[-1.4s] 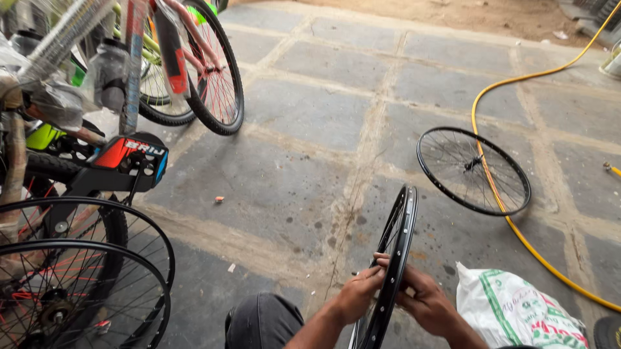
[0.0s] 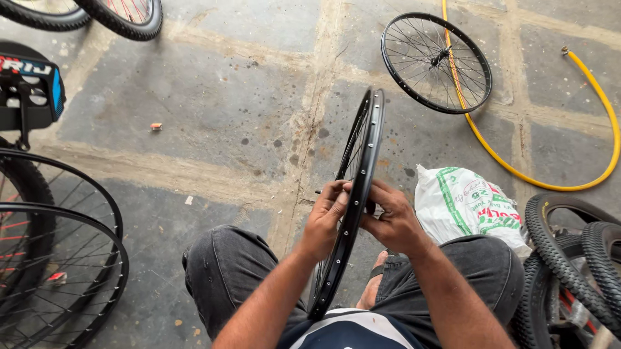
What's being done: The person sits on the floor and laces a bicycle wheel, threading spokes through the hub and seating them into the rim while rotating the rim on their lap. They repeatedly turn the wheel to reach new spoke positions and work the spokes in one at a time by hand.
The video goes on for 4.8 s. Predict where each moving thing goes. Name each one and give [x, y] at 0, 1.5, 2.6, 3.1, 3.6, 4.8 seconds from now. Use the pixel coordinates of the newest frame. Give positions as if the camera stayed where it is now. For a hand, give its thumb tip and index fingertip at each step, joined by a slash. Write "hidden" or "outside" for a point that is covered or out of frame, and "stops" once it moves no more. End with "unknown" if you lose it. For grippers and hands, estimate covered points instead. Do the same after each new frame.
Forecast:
black spoked bicycle wheel: [351, 202] [344, 185] [348, 186] [356, 191] [357, 194] [363, 190]
left hand: [343, 195]/[354, 186] [340, 241]/[330, 191] [346, 248]/[331, 195] [347, 259]/[329, 201] [350, 270]/[334, 214] [351, 254]/[350, 194]
right hand: [352, 218]/[347, 187] [354, 181]/[337, 181] [350, 197]/[351, 186] [348, 208]/[349, 188] [374, 197]/[362, 190] [376, 205]/[374, 198]

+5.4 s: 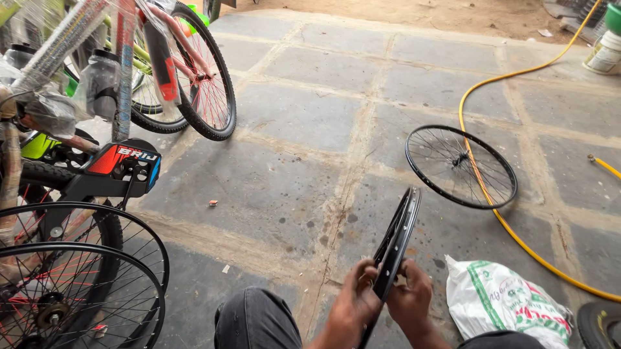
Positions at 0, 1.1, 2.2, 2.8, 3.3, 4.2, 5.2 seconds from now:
black spoked bicycle wheel: [388, 267] [378, 286] [383, 286] [384, 285] [378, 274] [379, 278] [379, 284]
small metal spoke wrench: hidden hidden [383, 284] [381, 290] [399, 262] hidden hidden
left hand: [370, 295]/[370, 263] [376, 275]/[392, 272] [381, 289]/[400, 293] [377, 287]/[387, 282] outside/[361, 298] [373, 276]/[390, 273] [374, 278]/[390, 273]
right hand: [375, 276]/[386, 268] [381, 292]/[387, 270] [389, 307]/[384, 274] [384, 296]/[392, 285] [404, 277]/[406, 269] [380, 298]/[380, 268] [374, 283]/[392, 280]

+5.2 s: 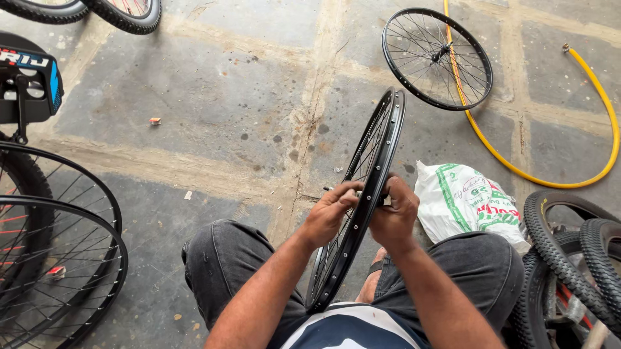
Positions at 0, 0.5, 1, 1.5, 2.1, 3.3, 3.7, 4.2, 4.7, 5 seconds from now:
black spoked bicycle wheel: [359, 199] [359, 194] [357, 197] [360, 199] [357, 193] [360, 179] [359, 178] [358, 178] [354, 199] [358, 198]
small metal spoke wrench: hidden hidden [387, 203] [379, 200] [381, 174] hidden hidden hidden hidden hidden
left hand: [354, 193]/[370, 186] [356, 188]/[372, 183] [357, 185]/[373, 179] [353, 195]/[370, 186] [344, 270]/[337, 218] [358, 183]/[368, 178] [351, 177]/[369, 178] [355, 177]/[372, 181] [351, 197]/[364, 185] [354, 190]/[370, 184]
right hand: [354, 198]/[374, 194] [355, 201]/[363, 185] [363, 204]/[362, 181] [366, 207]/[375, 192] [384, 187]/[386, 180] [357, 199]/[358, 173] [358, 202]/[354, 171] [361, 208]/[357, 173] [358, 207]/[358, 185] [355, 204]/[363, 191]

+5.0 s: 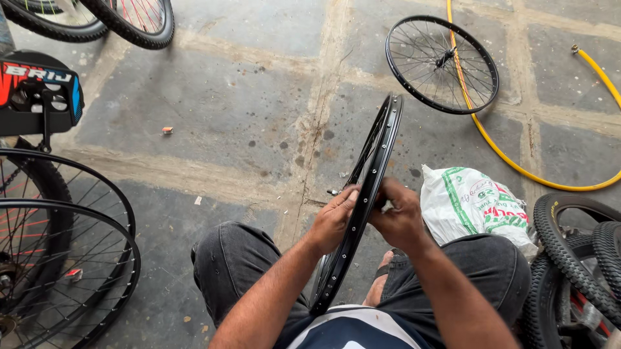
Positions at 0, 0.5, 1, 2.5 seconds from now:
black spoked bicycle wheel: [360, 201] [359, 200] [360, 197] [361, 178]
left hand: [356, 193]/[372, 187] [356, 193]/[376, 197] [343, 245]/[341, 208] [361, 184]/[373, 172]
right hand: [356, 206]/[365, 193] [364, 219]/[368, 199] [360, 210]/[365, 188] [359, 191]/[360, 175]

